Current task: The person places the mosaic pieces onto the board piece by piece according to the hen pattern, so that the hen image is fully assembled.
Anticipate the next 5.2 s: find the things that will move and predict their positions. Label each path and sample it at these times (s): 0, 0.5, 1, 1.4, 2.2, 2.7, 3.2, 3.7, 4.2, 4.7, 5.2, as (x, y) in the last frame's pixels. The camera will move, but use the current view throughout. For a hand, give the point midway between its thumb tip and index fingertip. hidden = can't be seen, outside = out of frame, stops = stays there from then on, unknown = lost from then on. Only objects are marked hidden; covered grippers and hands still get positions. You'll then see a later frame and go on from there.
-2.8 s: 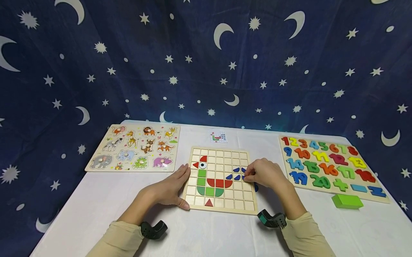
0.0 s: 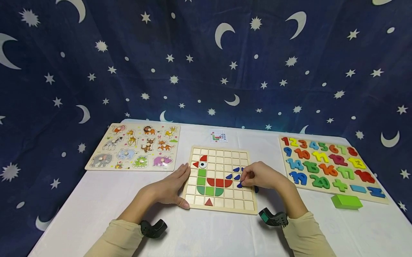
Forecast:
blue half-round mosaic piece: (255, 181) (255, 181) (255, 181) (255, 181) (255, 181) (257, 182) (258, 183) (257, 182) (257, 182) (258, 180) (246, 187)
right hand: (244, 186) (243, 185) (242, 187) (242, 187) (256, 181) (260, 183) (262, 186) (263, 186) (261, 186) (262, 184) (251, 189)

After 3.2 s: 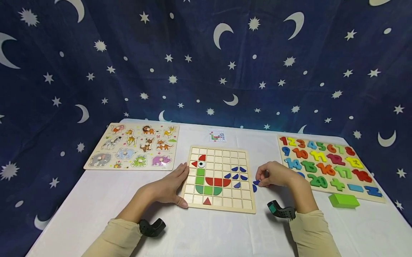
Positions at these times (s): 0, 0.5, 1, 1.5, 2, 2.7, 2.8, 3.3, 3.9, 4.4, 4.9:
blue half-round mosaic piece: (256, 183) (256, 182) (255, 182) (256, 180) (244, 186) stops
right hand: (260, 185) (261, 185) (259, 185) (260, 183) (249, 189) (256, 185) (258, 186) (257, 187) (258, 187) (256, 185) (247, 195)

